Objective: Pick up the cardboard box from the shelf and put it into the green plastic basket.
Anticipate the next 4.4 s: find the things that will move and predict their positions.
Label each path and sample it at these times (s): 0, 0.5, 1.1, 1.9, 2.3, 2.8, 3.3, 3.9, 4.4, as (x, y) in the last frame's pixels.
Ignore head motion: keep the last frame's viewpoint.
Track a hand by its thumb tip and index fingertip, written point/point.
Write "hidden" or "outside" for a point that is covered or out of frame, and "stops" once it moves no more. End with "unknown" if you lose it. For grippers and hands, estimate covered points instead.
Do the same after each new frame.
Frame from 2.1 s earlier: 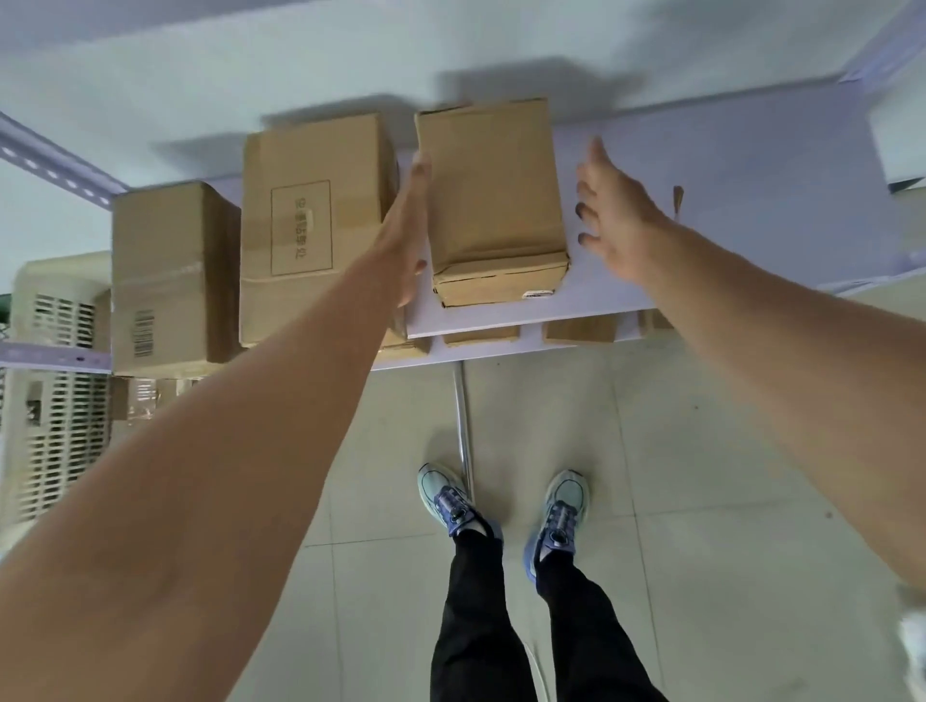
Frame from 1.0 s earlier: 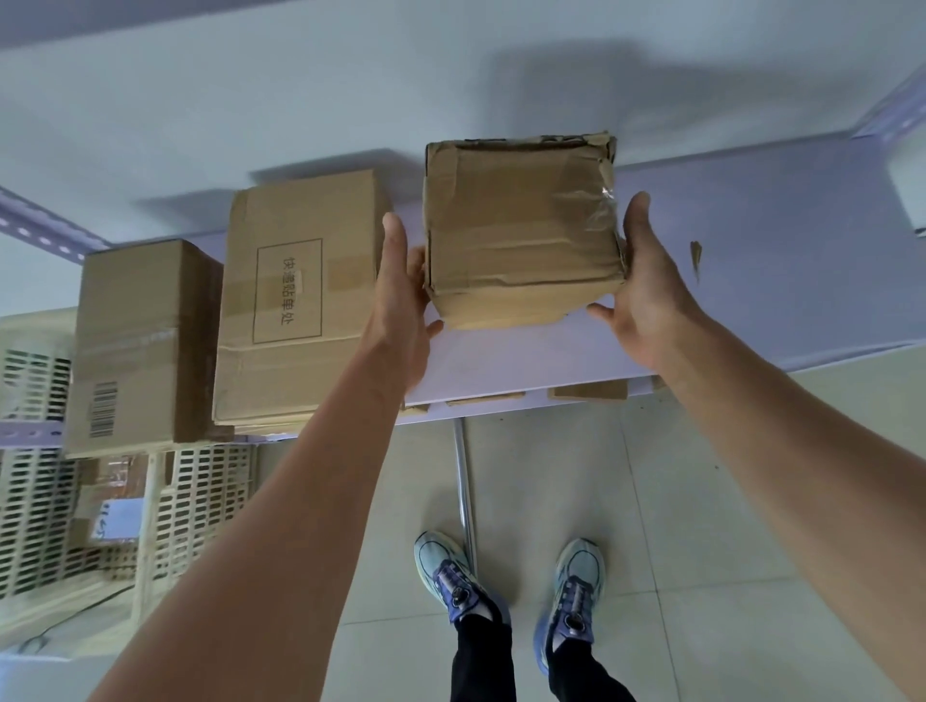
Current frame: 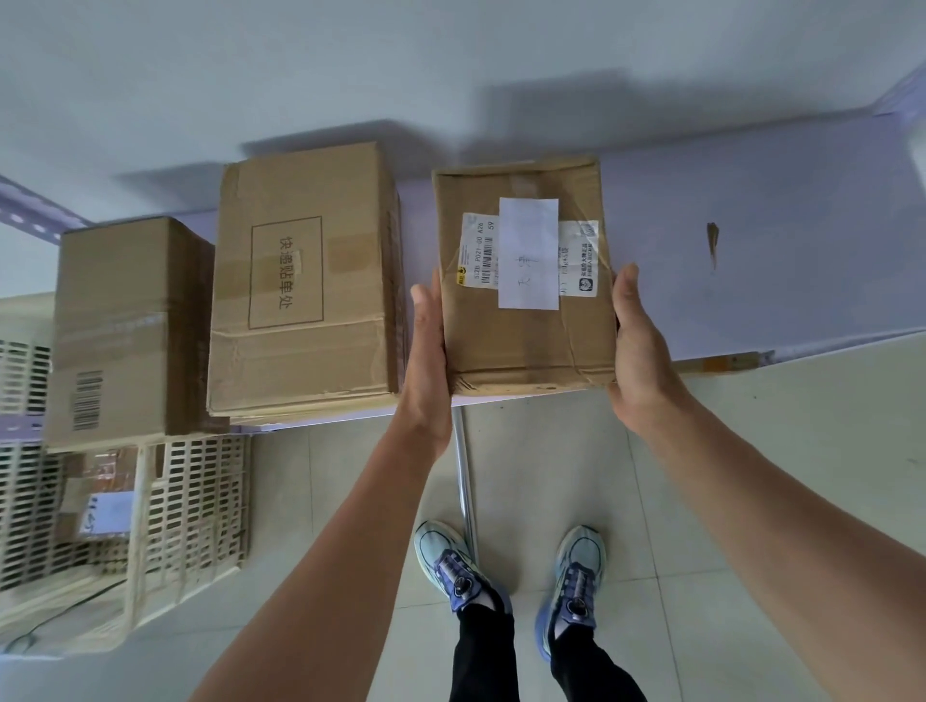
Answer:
worn cardboard box with white labels: (524, 275) (497, 315) hidden hidden hidden outside outside outside outside
left hand: (421, 288)/(472, 269) (318, 365)/(399, 313) unknown
right hand: (624, 268)/(571, 269) (645, 339)/(565, 306) unknown

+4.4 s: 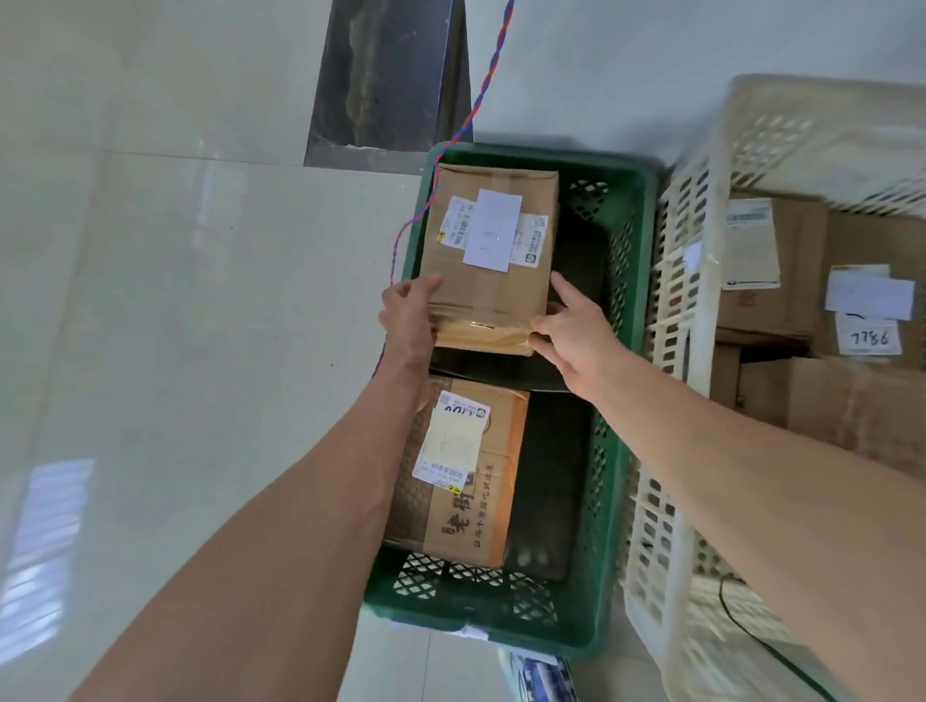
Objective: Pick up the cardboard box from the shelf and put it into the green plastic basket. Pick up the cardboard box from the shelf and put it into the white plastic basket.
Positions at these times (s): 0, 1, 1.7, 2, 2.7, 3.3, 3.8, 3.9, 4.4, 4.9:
worn cardboard box with white labels: (489, 256) (490, 235) stops
left hand: (442, 274)/(429, 281) (497, 250)/(474, 245) unknown
right hand: (531, 329)/(550, 278) (686, 218)/(670, 197) unknown

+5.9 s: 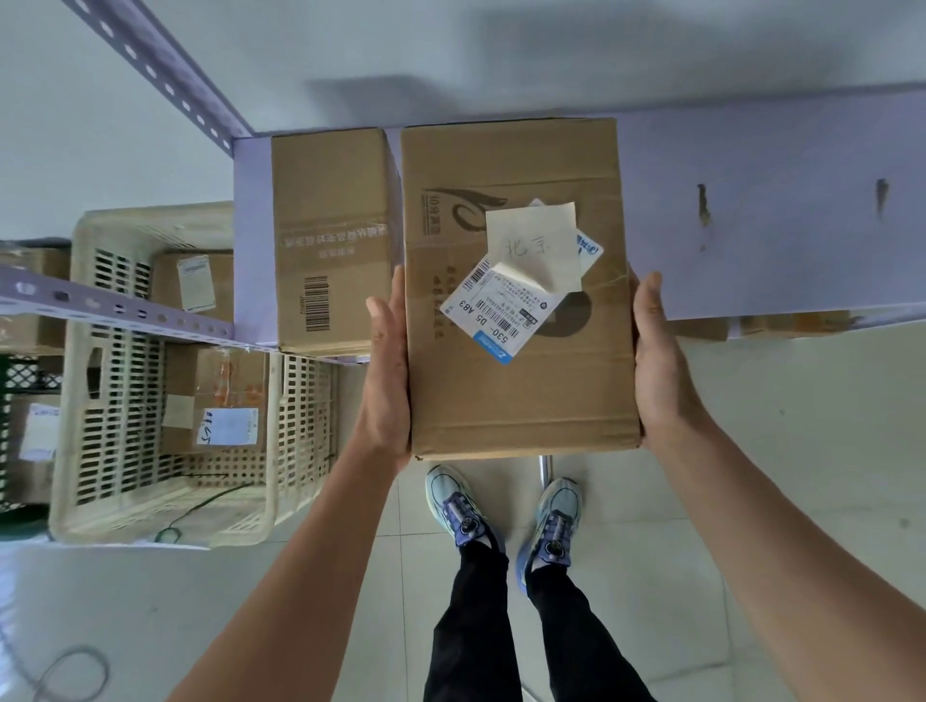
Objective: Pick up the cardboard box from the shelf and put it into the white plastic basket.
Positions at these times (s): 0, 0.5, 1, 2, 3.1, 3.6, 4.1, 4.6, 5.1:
large cardboard box with printed rectangle: (518, 287) (479, 381) outside outside (151, 293) (144, 304) (150, 310) stops
left hand: (378, 296)/(409, 267) (239, 390)/(317, 317) outside outside (87, 311)/(99, 309) (60, 315)/(81, 308) outside unknown
right hand: (648, 273)/(604, 262) (648, 374)/(558, 351) outside outside/(25, 484) (168, 322)/(194, 293) (158, 313)/(192, 288) outside/(8, 250) outside outside

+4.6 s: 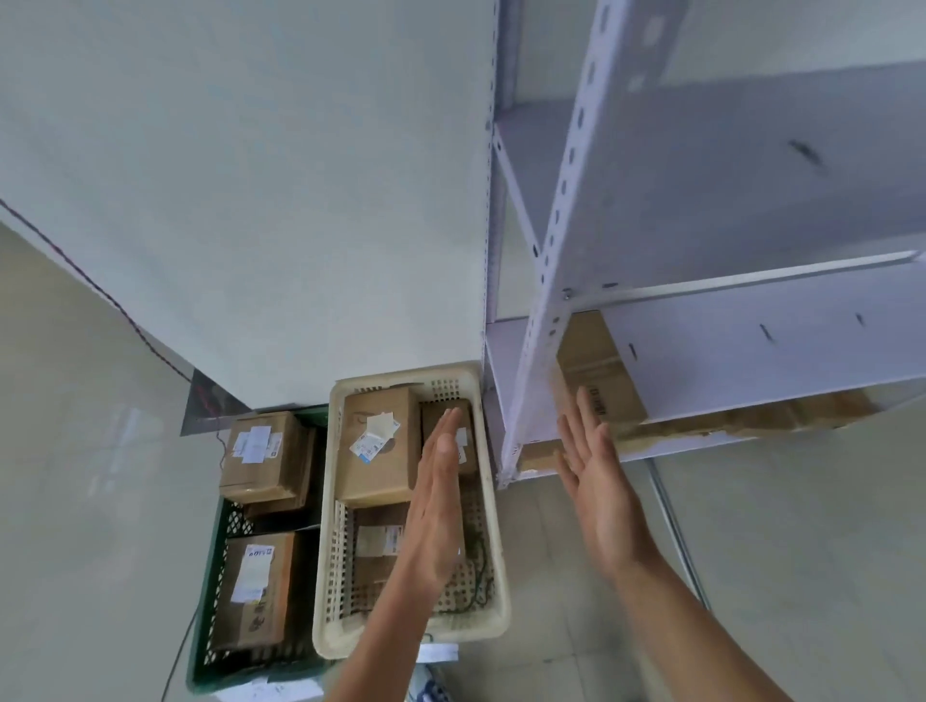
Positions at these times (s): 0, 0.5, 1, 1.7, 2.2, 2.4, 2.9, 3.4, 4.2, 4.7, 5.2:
narrow cardboard box with printed barcode: (598, 369) (598, 369) (598, 369) (586, 369) (602, 316) (606, 331) (611, 369) (612, 382) (597, 559) (403, 588) (363, 562)
left hand: (447, 440)/(459, 402) (705, 523)/(637, 477) (601, 391)/(576, 401) (561, 343)/(562, 363) (553, 325)/(566, 324) (559, 340)/(570, 345) (552, 355)/(572, 357) (569, 388)/(583, 386) (539, 564)/(564, 546) (367, 583)/(389, 591) (339, 551)/(346, 562)
right hand: (597, 424)/(576, 387) (901, 476)/(839, 432) (773, 372)/(732, 366) (623, 331)/(610, 352) (670, 318)/(633, 326) (670, 336)/(640, 345) (675, 346)/(629, 354) (667, 383)/(633, 385) (657, 546)/(617, 544) (440, 571)/(435, 570) (391, 552)/(390, 549)

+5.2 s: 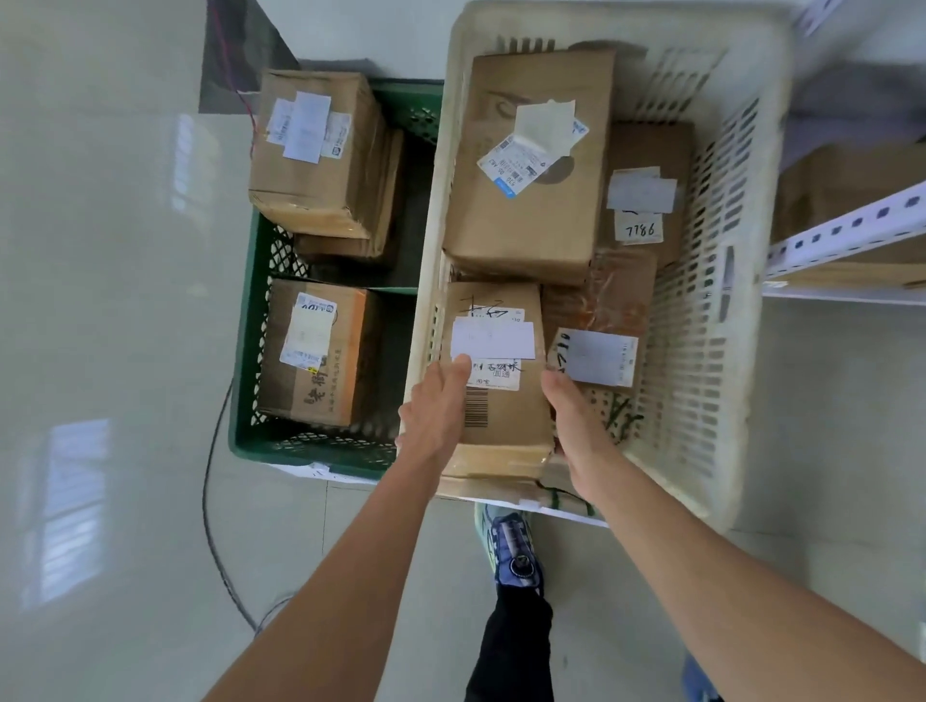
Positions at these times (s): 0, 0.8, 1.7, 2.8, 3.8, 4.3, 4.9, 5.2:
narrow cardboard box with printed barcode: (495, 376) (485, 353) stops
left hand: (462, 353)/(459, 365) (490, 363)/(474, 356) outside/(805, 313) unknown
right hand: (543, 370)/(532, 362) (514, 404)/(529, 367) outside unknown

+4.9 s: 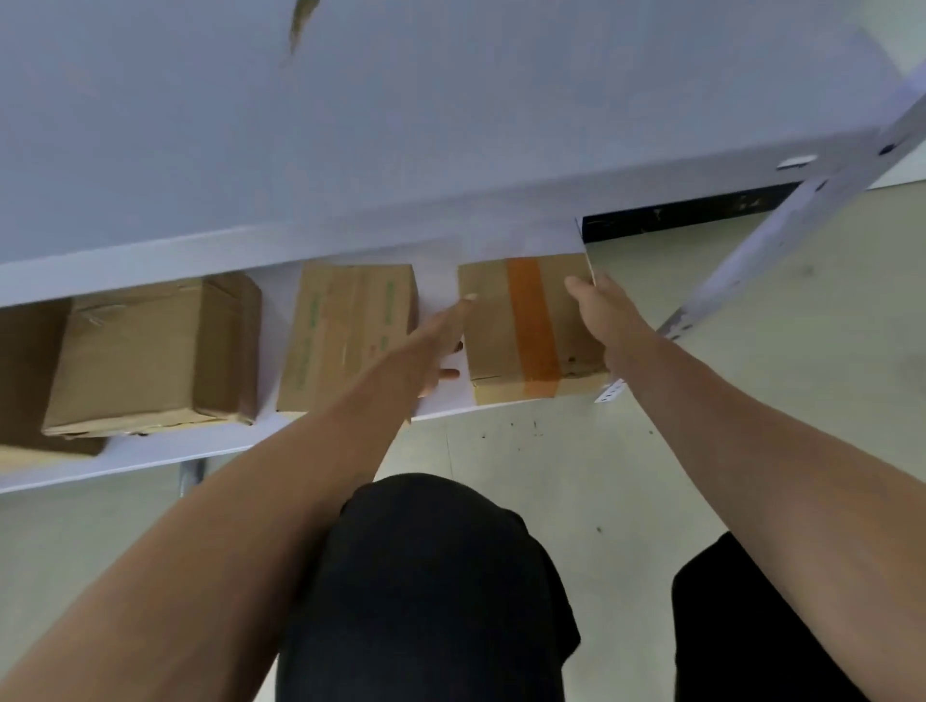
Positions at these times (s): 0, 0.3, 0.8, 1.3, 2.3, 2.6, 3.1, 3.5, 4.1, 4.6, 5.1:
small cardboard box with orange tape: (532, 326) (522, 313) (510, 310) (513, 329) (455, 460) hidden hidden hidden hidden hidden outside
left hand: (478, 297)/(477, 320) (443, 274)/(465, 302) (403, 264)/(452, 311) (411, 286)/(465, 293) (236, 482)/(343, 440) unknown
right hand: (570, 279)/(587, 275) (593, 245)/(583, 269) (611, 254)/(565, 279) (604, 276)/(551, 289) (612, 394)/(538, 383) unknown

